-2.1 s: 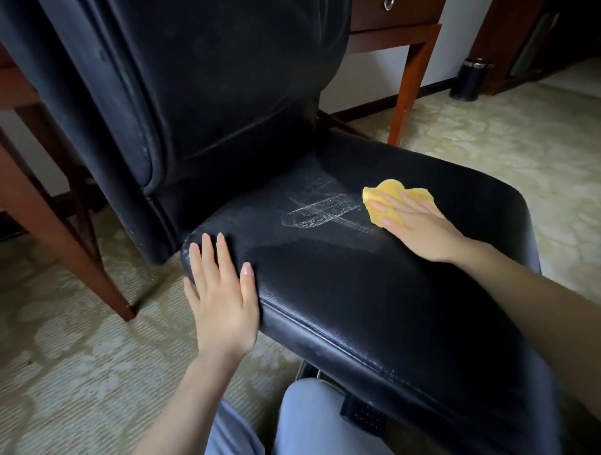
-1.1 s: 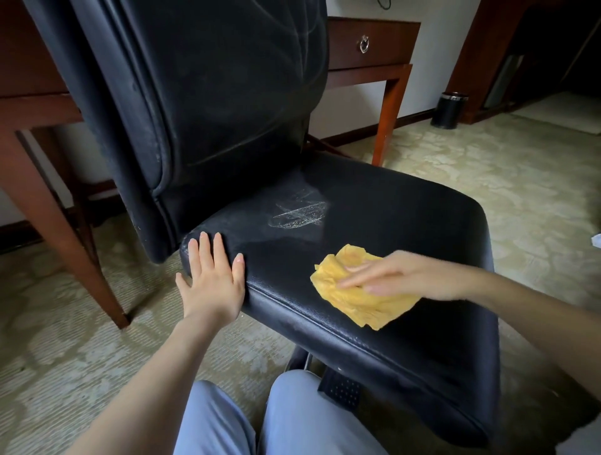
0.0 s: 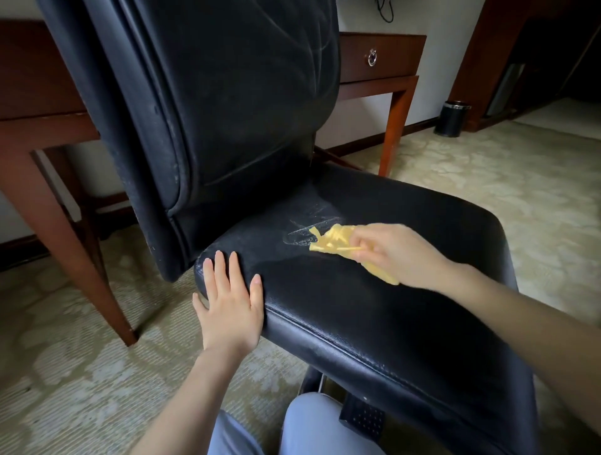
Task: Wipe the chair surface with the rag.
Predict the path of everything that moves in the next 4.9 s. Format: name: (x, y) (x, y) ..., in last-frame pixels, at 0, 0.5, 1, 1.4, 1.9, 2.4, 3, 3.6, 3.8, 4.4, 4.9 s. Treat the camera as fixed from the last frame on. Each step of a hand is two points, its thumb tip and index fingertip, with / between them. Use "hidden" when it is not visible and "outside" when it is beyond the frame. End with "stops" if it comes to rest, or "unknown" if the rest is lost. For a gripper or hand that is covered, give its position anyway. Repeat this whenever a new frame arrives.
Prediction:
yellow cleaning rag: (346, 246) (349, 241) (338, 196) (308, 241) (348, 259) (324, 192) (276, 238) (329, 232) (331, 202) (310, 173) (281, 211)
black leather office chair: (293, 206) (293, 206) (293, 206) (293, 206) (293, 206) (293, 206) (293, 206) (293, 206) (280, 209) (282, 207) (281, 197)
left hand: (253, 275)/(229, 250) (253, 277)/(230, 252) (252, 277)/(230, 251) (251, 276)/(231, 251) (251, 276)/(230, 251) (250, 277)/(231, 255) (249, 277)/(231, 253) (242, 263)/(230, 268) (228, 245)/(224, 248) (233, 241)/(231, 229) (230, 239)/(228, 232)
right hand: (351, 253)/(352, 254) (353, 261)/(340, 238) (338, 204)/(332, 196) (328, 252)/(308, 239) (371, 274)/(347, 255) (329, 199)/(322, 189) (297, 246)/(276, 237) (351, 240)/(330, 230) (348, 210)/(330, 201) (317, 178)/(307, 171) (300, 221)/(281, 213)

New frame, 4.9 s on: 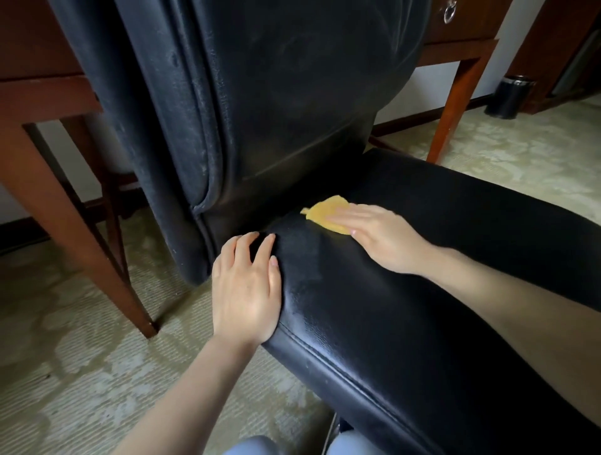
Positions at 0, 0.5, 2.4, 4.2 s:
yellow cleaning rag: (332, 214) (351, 311) (349, 291) (319, 249)
black leather office chair: (329, 192) (340, 209) (335, 217) (328, 217)
left hand: (270, 253)/(264, 238) (268, 273)/(232, 245) (257, 280)/(237, 251) (307, 375)/(231, 276)
right hand: (355, 228)/(330, 215) (377, 330)/(353, 314) (378, 299)/(335, 288) (347, 263)/(316, 244)

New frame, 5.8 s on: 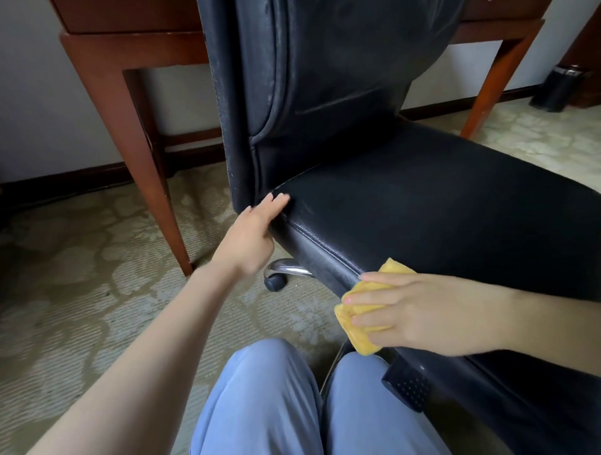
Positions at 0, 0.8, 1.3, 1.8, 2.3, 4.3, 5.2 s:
yellow cleaning rag: (371, 308) (292, 232) (351, 289) (437, 373) (304, 220) (403, 336) (309, 269)
black leather office chair: (368, 169) (356, 166) (367, 172) (371, 177) (355, 172) (379, 179) (401, 181)
left hand: (252, 233)/(284, 189) (278, 183)/(288, 201) (277, 210)/(286, 197) (282, 219)/(288, 200) (272, 245)/(252, 216) (359, 263)/(328, 214) (282, 227)/(267, 202)
right hand: (367, 327)/(339, 325) (295, 259)/(295, 256) unknown

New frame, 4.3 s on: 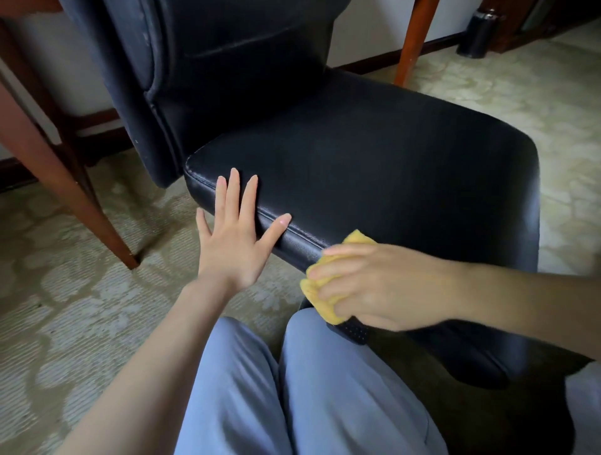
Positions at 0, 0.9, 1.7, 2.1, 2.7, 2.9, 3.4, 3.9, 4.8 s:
yellow cleaning rag: (336, 279) (236, 231) (329, 288) (264, 273) (342, 340) (412, 296) (560, 190) (558, 189) (265, 142)
black leather office chair: (296, 127) (313, 123) (317, 123) (318, 124) (326, 124) (329, 121) (334, 119) (335, 113) (335, 100)
left hand: (285, 216)/(252, 172) (199, 192)/(182, 169) (283, 222)/(256, 184) (253, 196)/(253, 184) (263, 208)/(255, 187) (276, 208)/(251, 185) (296, 210)/(249, 189) (294, 209)/(249, 189) (320, 222)/(258, 191)
right hand: (351, 302)/(347, 318) (228, 247)/(217, 266) (354, 302)/(326, 296) (247, 314)/(251, 322) (360, 358)/(325, 353) (419, 324)/(398, 297) (566, 209)/(560, 192) (548, 209)/(549, 183) (279, 155)/(247, 138)

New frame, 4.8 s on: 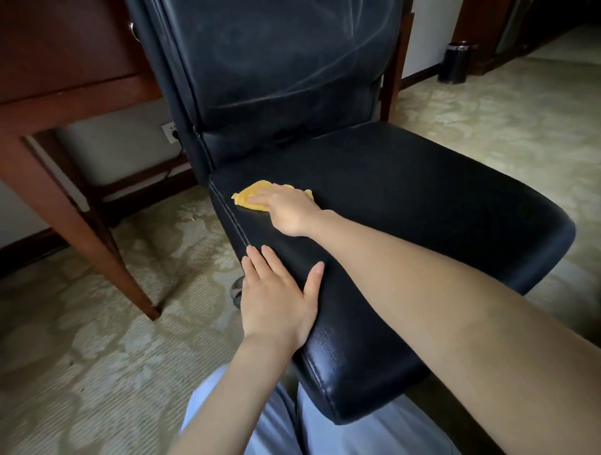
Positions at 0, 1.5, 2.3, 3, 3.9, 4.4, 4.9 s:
yellow cleaning rag: (263, 196) (332, 126) (297, 137) (272, 203) (289, 26) outside outside
black leather office chair: (315, 159) (282, 160) (279, 165) (280, 163) (274, 132) stops
left hand: (315, 263)/(259, 241) (262, 208)/(259, 190) (261, 212)/(257, 190) (258, 210)/(241, 170) (264, 34)/(272, 15) outside outside
right hand: (276, 206)/(247, 195) (342, 138)/(331, 124) (297, 152)/(282, 142) (278, 211)/(249, 208) (289, 31)/(302, 3) outside outside

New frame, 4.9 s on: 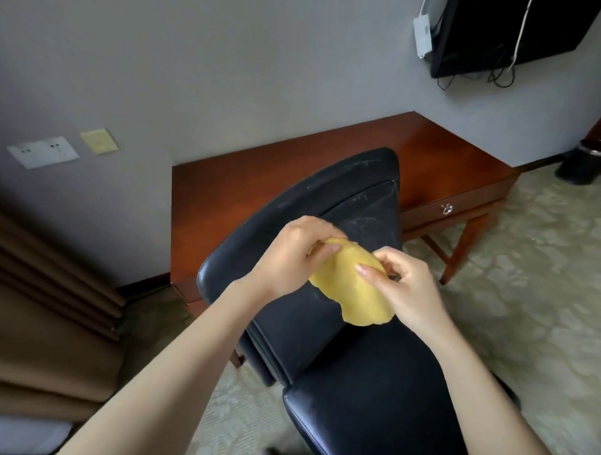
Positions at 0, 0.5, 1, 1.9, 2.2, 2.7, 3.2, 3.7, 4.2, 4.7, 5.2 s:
yellow cleaning rag: (352, 281) (344, 258) (348, 167) (303, 177) (364, 156) (397, 144) (317, 175) (243, 229) (234, 270) (325, 194) (373, 168)
black leather office chair: (338, 333) (338, 333) (339, 332) (333, 324) (337, 319) (340, 308) (326, 307) (307, 321) (307, 321) (314, 315) (310, 309)
left hand: (336, 243)/(347, 243) (292, 208)/(296, 183) (231, 221)/(253, 217) (236, 225)/(248, 213) (235, 221)/(243, 216) (239, 216)/(249, 215) (217, 202)/(251, 218) (157, 237)/(202, 226) (196, 194)/(225, 199) (238, 196)/(264, 204) (230, 200)/(260, 208)
right hand: (356, 267)/(364, 275) (358, 234)/(347, 234) (326, 166)/(346, 166) (291, 190)/(304, 163) (344, 155)/(355, 152) (385, 141)/(394, 146) (296, 186)/(292, 189) (221, 258)/(220, 243) (241, 303)/(233, 272) (306, 205)/(327, 198) (364, 170)/(372, 173)

